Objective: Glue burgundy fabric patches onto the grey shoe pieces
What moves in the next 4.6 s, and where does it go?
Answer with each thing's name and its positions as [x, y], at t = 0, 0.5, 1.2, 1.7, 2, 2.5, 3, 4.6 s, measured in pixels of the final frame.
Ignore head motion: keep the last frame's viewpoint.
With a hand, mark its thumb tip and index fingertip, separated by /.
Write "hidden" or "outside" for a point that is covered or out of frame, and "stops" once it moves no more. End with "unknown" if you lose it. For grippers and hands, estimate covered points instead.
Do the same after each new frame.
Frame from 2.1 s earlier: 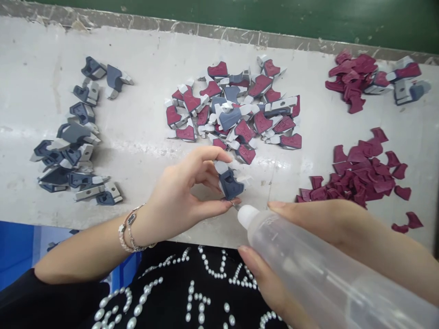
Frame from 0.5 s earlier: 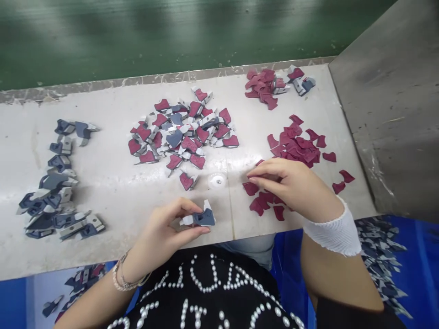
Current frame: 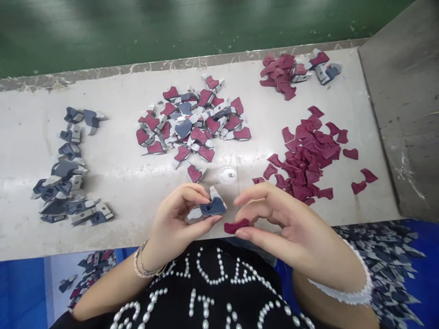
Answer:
clear glue bottle with needle tip: [228, 177] [228, 177] [228, 177] [228, 177] [228, 177] [228, 177] [228, 177] [292, 216]
grey and blue shoe piece: [211, 206] [210, 210] [212, 210] [214, 218] [213, 217] [216, 224] [209, 228] hidden
burgundy fabric patch: [237, 226] [221, 210] [215, 215] [218, 224] [214, 224] hidden hidden hidden
grey and blue shoe piece: [93, 119] [93, 119] [93, 119] [93, 119] [93, 119] [93, 119] [93, 119] [180, 191]
left hand: [218, 217]/[208, 205] [217, 222]/[207, 211] [220, 224]/[210, 213] [222, 233]/[214, 223] [223, 233]/[211, 219] [225, 238]/[218, 225] [224, 242]/[214, 233] [181, 201]/[184, 171]
right hand: [239, 227]/[233, 208] [226, 216]/[236, 213] [219, 213]/[227, 204] [226, 213]/[218, 212] [224, 213]/[217, 218] [237, 231]/[213, 216] [225, 233]/[211, 234] [297, 241]/[263, 190]

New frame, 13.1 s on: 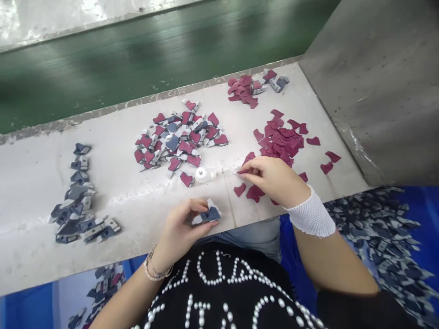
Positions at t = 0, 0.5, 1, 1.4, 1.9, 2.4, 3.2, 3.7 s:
grey and blue shoe piece: [209, 214] [201, 208] [202, 206] [202, 205] [202, 206] [203, 212] [204, 214] [202, 217]
burgundy fabric patch: hidden [214, 218] [206, 207] [207, 209] [205, 208] [206, 215] [206, 219] [205, 223]
left hand: [214, 222]/[205, 213] [205, 217]/[196, 208] [207, 215]/[197, 208] [210, 218]/[198, 208] [213, 218]/[202, 209] [210, 227]/[199, 214] [210, 228]/[202, 218] [209, 232]/[200, 222]
right hand: [244, 172]/[241, 174] [219, 222]/[205, 209] [210, 209]/[210, 205] [208, 204]/[219, 207] [206, 206]/[220, 207] [206, 205]/[206, 211] [210, 209]/[216, 220] [208, 211]/[215, 226]

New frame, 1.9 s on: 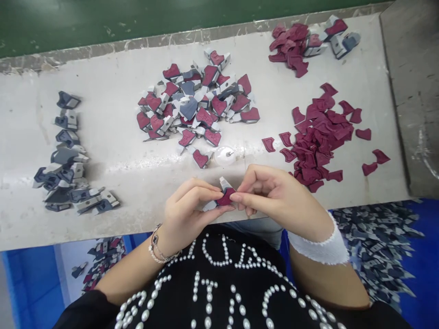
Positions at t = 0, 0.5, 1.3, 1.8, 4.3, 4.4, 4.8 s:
grey and blue shoe piece: [222, 195] [223, 202] [225, 205] [226, 212] hidden [229, 208] [232, 213]
burgundy fabric patch: [225, 198] [227, 207] [227, 212] [230, 219] hidden hidden hidden
left hand: [232, 210]/[221, 198] [227, 219]/[219, 205] [228, 221]/[223, 211] [230, 228]/[226, 219] unknown
right hand: [229, 197]/[245, 199] [231, 196]/[227, 202] [234, 200]/[239, 215] [237, 207]/[243, 225] unknown

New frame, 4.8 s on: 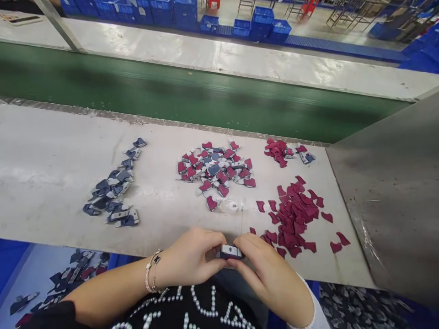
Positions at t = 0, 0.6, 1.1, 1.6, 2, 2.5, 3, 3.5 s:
grey and blue shoe piece: [231, 251] [232, 248] [237, 239] [236, 255] [233, 237] [236, 245] [237, 252] [229, 261]
burgundy fabric patch: hidden [234, 255] [235, 250] [236, 246] [237, 242] [238, 252] hidden hidden
left hand: [229, 263]/[222, 260] [233, 257]/[229, 251] [229, 247]/[231, 249] [235, 267]/[235, 271] [234, 251]/[238, 228] [234, 260]/[240, 238] [233, 257]/[237, 246] [228, 267]/[230, 261]
right hand: [232, 258]/[237, 264] [236, 252]/[236, 252] [237, 245]/[237, 249] [236, 258]/[248, 272] [238, 241]/[237, 249] [243, 253]/[238, 248] [243, 259]/[236, 254] [231, 262]/[240, 275]

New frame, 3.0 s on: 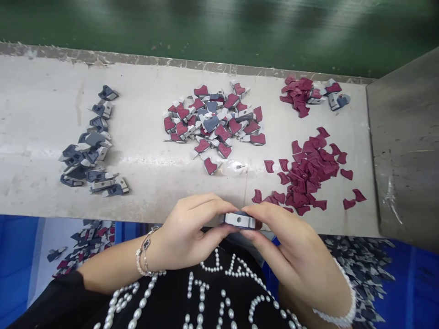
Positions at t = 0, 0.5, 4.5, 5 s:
grey and blue shoe piece: [239, 220] [230, 229] [188, 77] [188, 77]
left hand: [235, 226]/[240, 214] [228, 235]/[231, 229] unknown
right hand: [247, 228]/[238, 223] [232, 230]/[242, 242] unknown

